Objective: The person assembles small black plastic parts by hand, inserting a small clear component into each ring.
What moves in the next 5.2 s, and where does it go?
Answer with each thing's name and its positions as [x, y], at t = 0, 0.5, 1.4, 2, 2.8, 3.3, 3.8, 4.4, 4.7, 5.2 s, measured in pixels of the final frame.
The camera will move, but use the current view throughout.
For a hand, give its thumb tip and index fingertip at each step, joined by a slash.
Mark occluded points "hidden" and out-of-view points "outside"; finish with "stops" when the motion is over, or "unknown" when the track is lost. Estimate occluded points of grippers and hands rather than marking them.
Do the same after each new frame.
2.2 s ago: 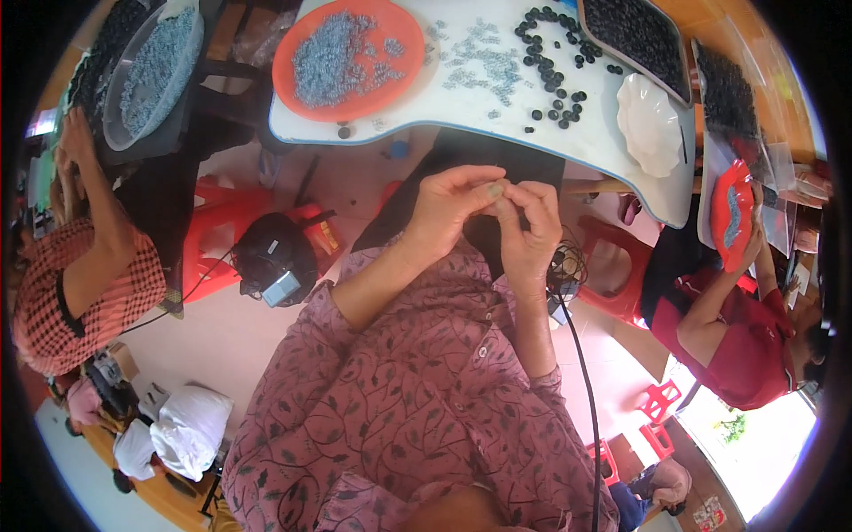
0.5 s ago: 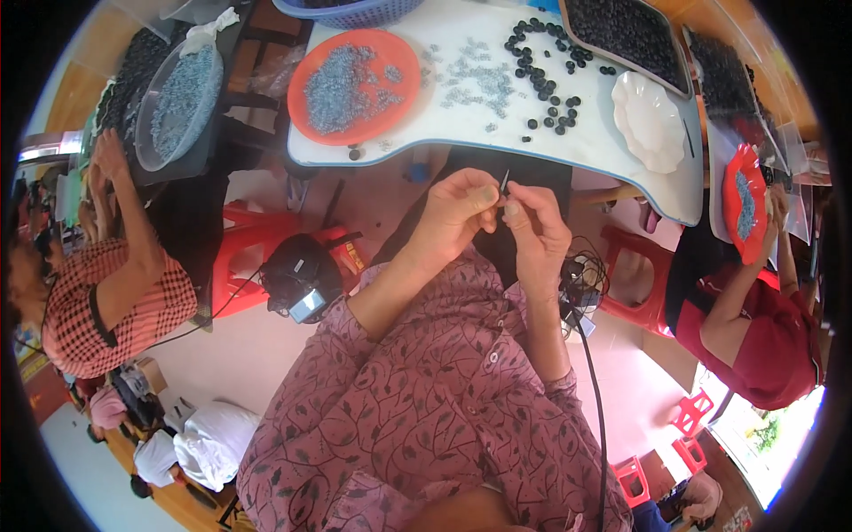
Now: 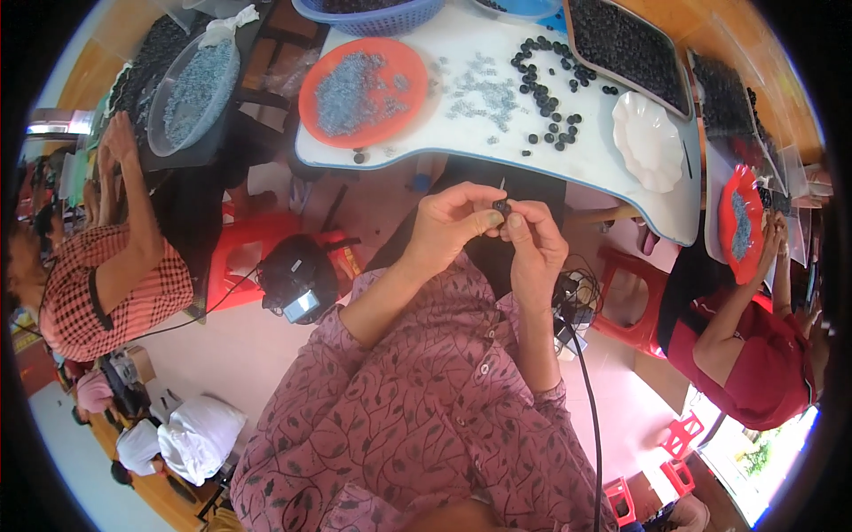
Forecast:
black plastic ring: [501, 209] [505, 220] [487, 186] [496, 208] hidden hidden hidden hidden hidden hidden
left hand: [496, 217]/[502, 193] [495, 220]/[501, 210] [478, 178]/[490, 178] [492, 207]/[495, 205] [394, 2]/outside [400, 16]/[398, 14] [478, 149]/[478, 141] [488, 151]/[481, 143] [487, 167]/[494, 172] [492, 176]/[499, 184]
right hand: [511, 218]/[511, 207] [509, 225]/[510, 223] [516, 215]/[510, 203] [500, 216]/[502, 206] [445, 249]/[437, 239] [411, 270]/[398, 256] [409, 275]/[404, 261] [467, 214]/[467, 202] [503, 179]/[505, 166] [503, 185]/[507, 174]

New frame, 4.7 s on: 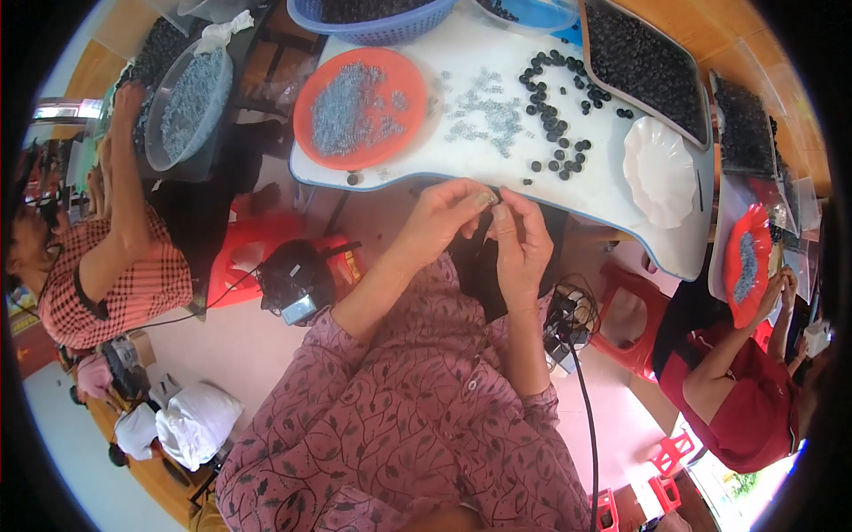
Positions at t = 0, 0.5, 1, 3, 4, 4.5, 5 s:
small clear component: [491, 197] [497, 207] [501, 213] [504, 223] [505, 219] [500, 216] [495, 214]
left hand: [485, 195]/[492, 199] [489, 204]/[496, 212] [494, 210]/[499, 219] [496, 226]/[494, 218] [497, 220]/[498, 212] [492, 205]/[497, 217] [489, 204]/[494, 214]
right hand: [500, 208]/[504, 194] [499, 215]/[504, 204] [505, 219]/[509, 213] [512, 221]/[504, 225] [515, 218]/[502, 229] [500, 224]/[508, 223] [498, 222]/[502, 222]

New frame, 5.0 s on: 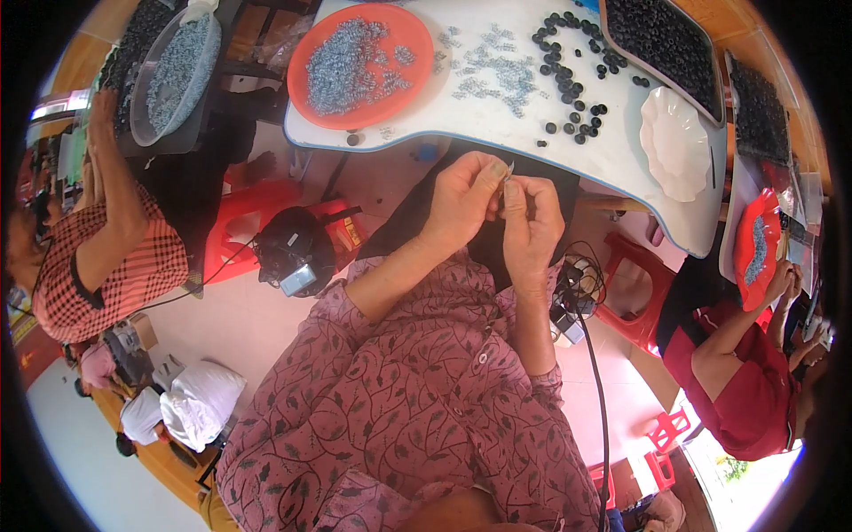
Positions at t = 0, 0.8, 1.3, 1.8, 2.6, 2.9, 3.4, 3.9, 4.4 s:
black plastic ring: [551, 128] [551, 128] [551, 128] [551, 128] [551, 128] [551, 128] [551, 128] [546, 137] [540, 146]
small clear component: [507, 177] [512, 176] [509, 178] [512, 177] [514, 179] [515, 179] [537, 181] [544, 180] [544, 178]
left hand: [501, 165]/[506, 177] [489, 123]/[496, 111] [497, 178]/[514, 163] [504, 175]/[504, 172] [492, 138]/[497, 129] [489, 124]/[499, 117] [526, 135]/[541, 127] [538, 135]/[553, 130] [531, 149]/[543, 134]
right hand: [510, 186]/[514, 186] [517, 179]/[512, 180] [522, 179]/[508, 184] [515, 181]/[508, 187] [513, 184]/[517, 183] [517, 184]/[519, 185] [539, 186]/[538, 184] [547, 187]/[547, 187] [547, 185]/[548, 185]

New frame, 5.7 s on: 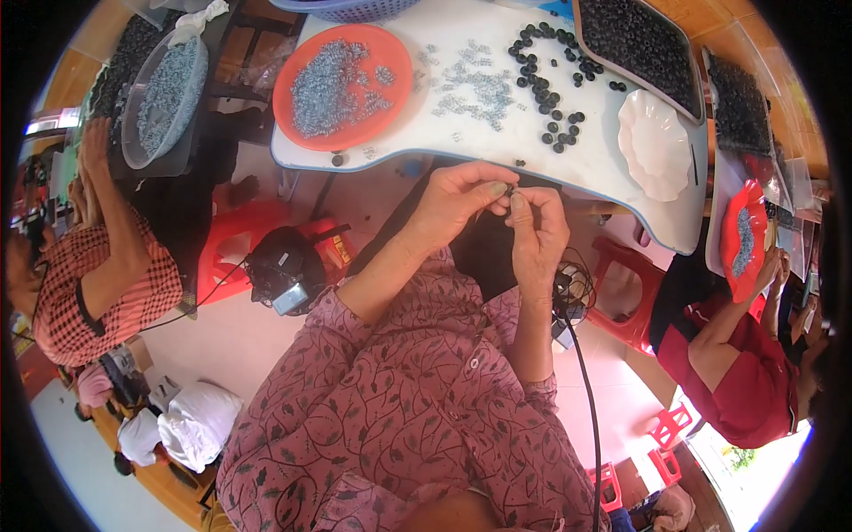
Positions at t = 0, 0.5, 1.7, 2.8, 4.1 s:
black plastic ring: [510, 190] [503, 195] [488, 187] [511, 195] [513, 201]
left hand: [499, 187]/[512, 178] [494, 193]/[507, 188] [480, 180]/[496, 174] [493, 190]/[508, 180] [499, 198]/[513, 187]
right hand: [519, 196]/[520, 196] [509, 199]/[511, 202] [526, 176]/[530, 161] [515, 203]/[520, 190] [517, 210]/[523, 196]

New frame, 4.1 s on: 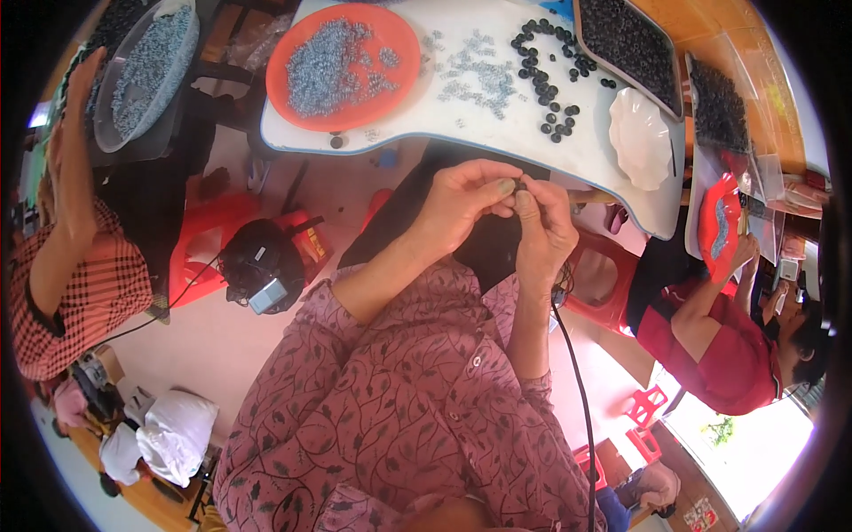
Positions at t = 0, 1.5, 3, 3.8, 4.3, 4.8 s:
black plastic ring: [518, 186] [509, 189] [492, 173] [509, 186] [512, 196] [501, 193]
left hand: [504, 183]/[516, 172] [500, 184]/[505, 176] [480, 163]/[498, 159] [506, 198]/[510, 177] [506, 202]/[514, 184] [501, 198]/[505, 183]
right hand: [520, 195]/[526, 182] [516, 196]/[523, 189] [514, 195]/[519, 184] [516, 193]/[520, 183] [521, 204]/[523, 195] [508, 205]/[512, 198]

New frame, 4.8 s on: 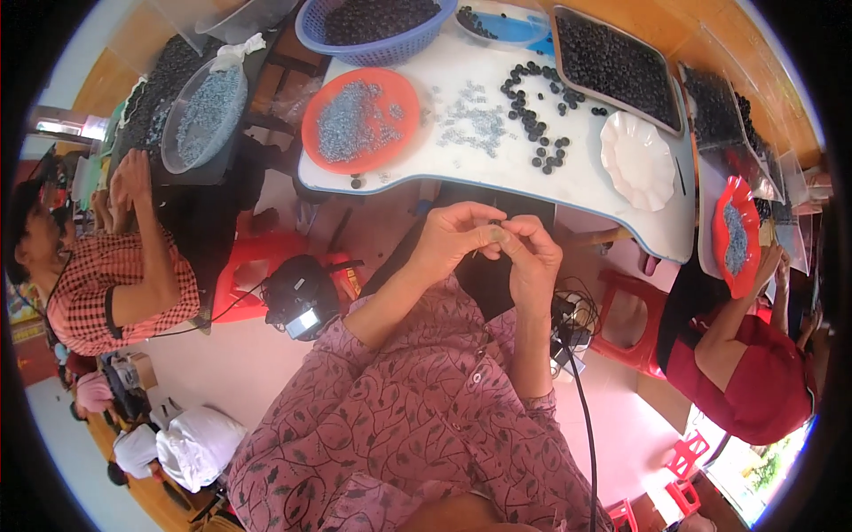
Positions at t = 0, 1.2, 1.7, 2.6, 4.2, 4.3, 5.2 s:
left hand: [496, 229]/[501, 216] [489, 220]/[495, 228] [392, 66]/[390, 63] [455, 146]/[457, 138] [521, 211]/[525, 209] [523, 210]/[526, 208] [529, 177]/[530, 162]
right hand: [503, 235]/[506, 228] [496, 230]/[503, 228] [423, 259]/[420, 248] [382, 276]/[387, 270] [528, 218]/[523, 219] [529, 218]/[524, 218] unknown

